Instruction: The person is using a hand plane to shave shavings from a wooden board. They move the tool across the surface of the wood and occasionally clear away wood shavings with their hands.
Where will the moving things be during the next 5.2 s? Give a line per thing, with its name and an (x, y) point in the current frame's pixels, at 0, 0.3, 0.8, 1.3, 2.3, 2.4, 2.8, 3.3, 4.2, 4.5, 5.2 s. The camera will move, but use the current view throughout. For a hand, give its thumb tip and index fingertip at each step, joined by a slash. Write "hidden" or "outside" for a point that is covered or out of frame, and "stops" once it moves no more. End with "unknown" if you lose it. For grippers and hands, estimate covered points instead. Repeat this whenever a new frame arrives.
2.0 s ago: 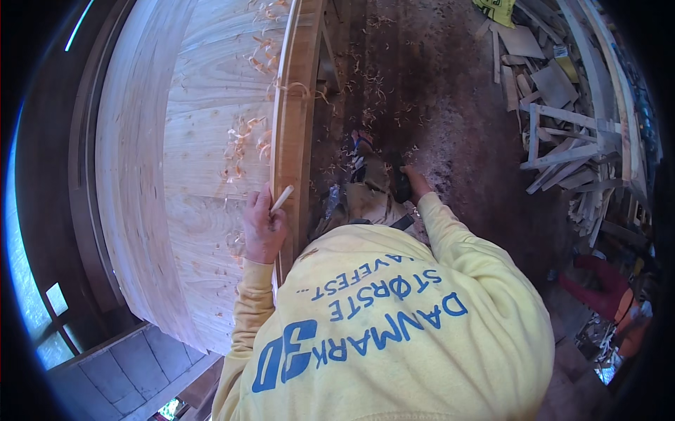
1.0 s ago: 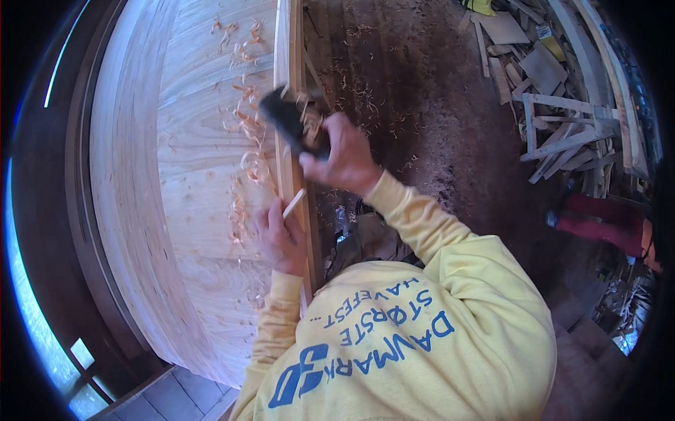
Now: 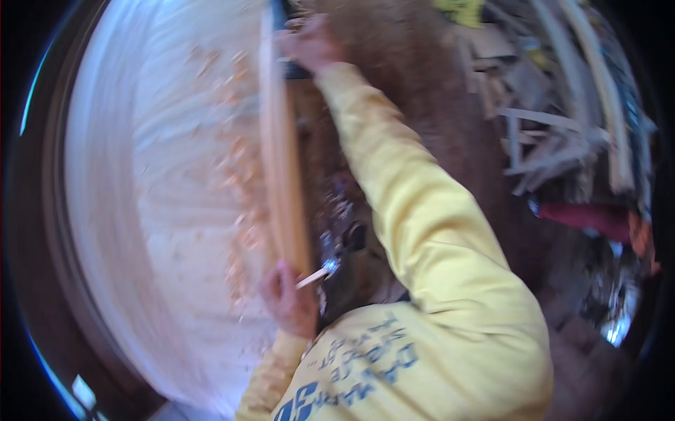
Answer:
dark wooden hand plane: (290, 37) (250, 171) (260, 62) (277, 50) (268, 58) (262, 123) (277, 55) (264, 83) (275, 50) (268, 131) (280, 213)
thin pale wooden stick: (311, 278) (291, 291) (312, 282) (315, 288) (314, 284) (312, 283) (315, 287) (318, 289) (315, 290) (313, 287) (311, 286)
left hand: (298, 276)/(286, 256) (285, 291)/(266, 272) (293, 287)/(277, 265) (295, 291)/(280, 268) (294, 289)/(279, 267) (293, 288)/(279, 266) (296, 288)/(282, 265) (296, 291)/(281, 268) (299, 290)/(284, 268) (296, 289)/(280, 266) (292, 288)/(279, 266)
right hand: (285, 36)/(309, 35) (260, 198)/(279, 163) (256, 78)/(282, 60) (250, 45)/(273, 36) (254, 76)/(281, 59) (263, 156)/(288, 125) (258, 36)/(285, 30) (259, 98)/(290, 78) (257, 33)/(279, 30) (272, 153)/(292, 129) (282, 226)/(300, 194)

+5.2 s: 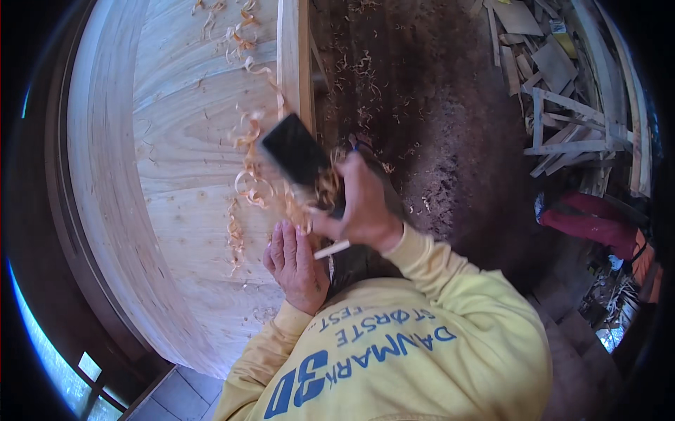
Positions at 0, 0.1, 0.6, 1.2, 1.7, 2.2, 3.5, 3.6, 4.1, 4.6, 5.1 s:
dark wooden hand plane: (307, 165) (306, 120) (304, 126) (299, 146) (303, 24) outside outside outside (314, 10) (312, 71) (317, 151)
thin pale wooden stick: (330, 249) (329, 252) (320, 255) (321, 249) (324, 247) (328, 255) (329, 251) (332, 252) (338, 289) (336, 284) (332, 276)
left hand: (309, 248)/(297, 224) (310, 250)/(298, 225) (305, 250)/(297, 231) (303, 249)/(297, 231) (306, 246)/(300, 227) (311, 252)/(302, 231) (307, 251)/(298, 229) (310, 250)/(302, 229) (316, 274)/(310, 259) (316, 276)/(305, 256) (313, 275)/(301, 250)
right hand: (307, 180)/(333, 147) (307, 142)/(337, 115) (305, 160)/(329, 121) (303, 173)/(325, 136) (290, 39)/(326, 21) outside outside outside (300, 2)/(319, 9) (306, 96)/(338, 72) (312, 174)/(340, 143)

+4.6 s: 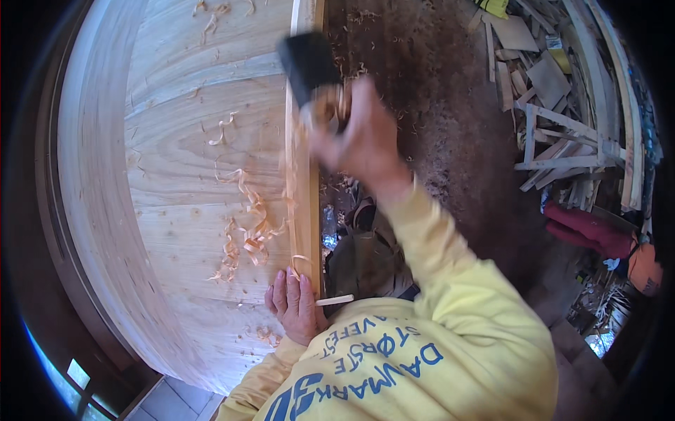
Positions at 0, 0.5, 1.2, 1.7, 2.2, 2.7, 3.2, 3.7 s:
dark wooden hand plane: (319, 84) (321, 168) (314, 132) (296, 210) (316, 129) (312, 40) (319, 37) (320, 19)
thin pale wooden stick: (333, 301) (329, 293) (327, 293) (323, 279) (336, 276) (331, 249) (334, 209) (327, 160)
left hand: (312, 293)/(302, 272) (310, 291)/(297, 266) (308, 291)/(295, 266) (298, 275)/(293, 251) (308, 272)/(304, 250) (309, 247)/(299, 223) (311, 210)/(299, 181) (304, 160)/(293, 133)
right hand: (312, 110)/(346, 87) (315, 192)/(344, 161) (309, 159)/(342, 128) (301, 224)/(326, 194) (311, 164)/(342, 130) (305, 55)/(340, 40) (309, 48)/(343, 38) (312, 33)/(342, 22)

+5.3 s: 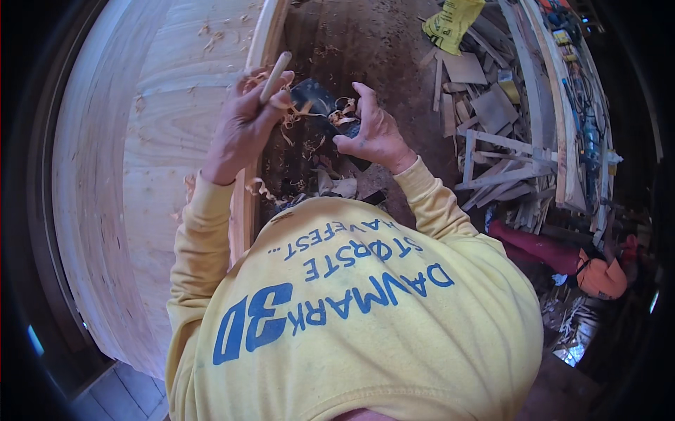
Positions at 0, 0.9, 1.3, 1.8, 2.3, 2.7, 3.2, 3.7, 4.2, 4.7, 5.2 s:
dark wooden hand plane: (329, 116) (356, 94) (353, 86) (344, 95) (343, 91) (351, 97) (374, 74) (389, 56) (377, 65) (358, 77) (365, 81)
thin pale wooden stick: (274, 79) (363, 56) (344, 30) (348, 48) (369, 84) (298, 28) (372, 47) (378, 35) (385, 33) (319, 7) (359, 39)
left hand: (280, 91)/(284, 68) (369, 69)/(368, 66) (360, 56)/(360, 56) (351, 70)/(350, 73) (343, 88)/(350, 80) (328, 39)/(326, 41) (372, 57)/(369, 52) (372, 46)/(367, 41) (377, 42)/(373, 32) (322, 18)/(325, 18) (370, 52)/(369, 49)
right hand: (338, 137)/(359, 83) (351, 112)/(360, 64) (355, 105)/(366, 60) (349, 112)/(356, 58) (347, 106)/(368, 60) (357, 103)/(374, 73) (388, 65)/(367, 69) (412, 53)/(382, 53) (393, 56)/(367, 56) (366, 81)/(371, 63) (362, 89)/(374, 58)

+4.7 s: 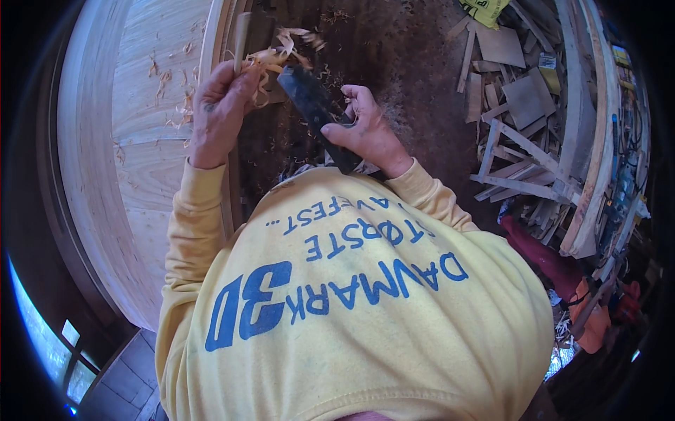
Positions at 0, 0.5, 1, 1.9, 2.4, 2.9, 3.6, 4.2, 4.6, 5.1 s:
dark wooden hand plane: (319, 116) (322, 127) (305, 143) (308, 150) (313, 139) (313, 149) (280, 198) (278, 186) (280, 182) (291, 176)
thin pale wooden stick: (241, 47) (307, 77) (317, 63) (320, 87) (302, 86) (288, 115) (240, 210) (148, 207) (226, 231) (249, 209)
left hand: (244, 66)/(254, 58) (321, 95)/(322, 88) (318, 92)/(309, 93) (316, 107)/(313, 104) (311, 94)/(310, 100) (310, 120)/(307, 121) (269, 192)/(267, 187) (190, 171)/(192, 162) (255, 182)/(253, 177) (270, 173)/(269, 164)
right hand: (324, 126)/(341, 87) (318, 139)/(337, 89) (309, 157)/(321, 93) (315, 165)/(323, 93) (321, 158)/(336, 82) (314, 167)/(327, 95) (276, 212)/(282, 151) (286, 193)/(281, 175) (295, 180)/(276, 174) (317, 179)/(285, 168)

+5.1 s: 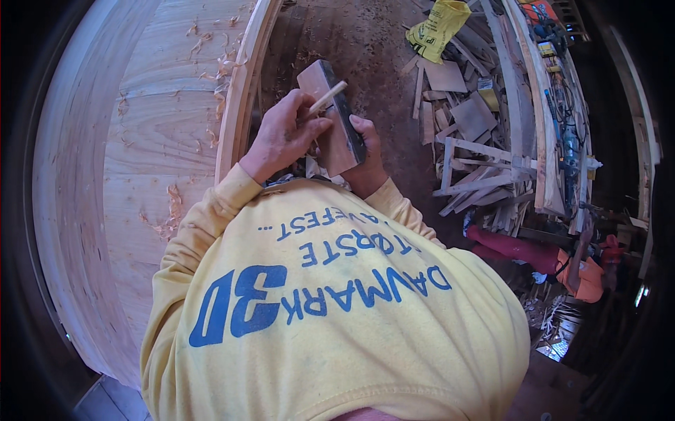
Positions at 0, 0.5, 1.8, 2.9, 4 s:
dark wooden hand plane: (332, 116) (330, 118) (329, 155) (300, 100) (231, 96)
thin pale wooden stick: (325, 100) (319, 91) (153, 127) stops
left hand: (311, 113)/(312, 104) (314, 109)/(311, 106) (242, 146)/(226, 119) (230, 189)/(221, 176) (240, 176)/(227, 169)
right hand: (358, 114)/(326, 110) (354, 114)/(325, 113) (348, 154)/(332, 160) (308, 103)/(311, 103) (241, 122)/(259, 90)

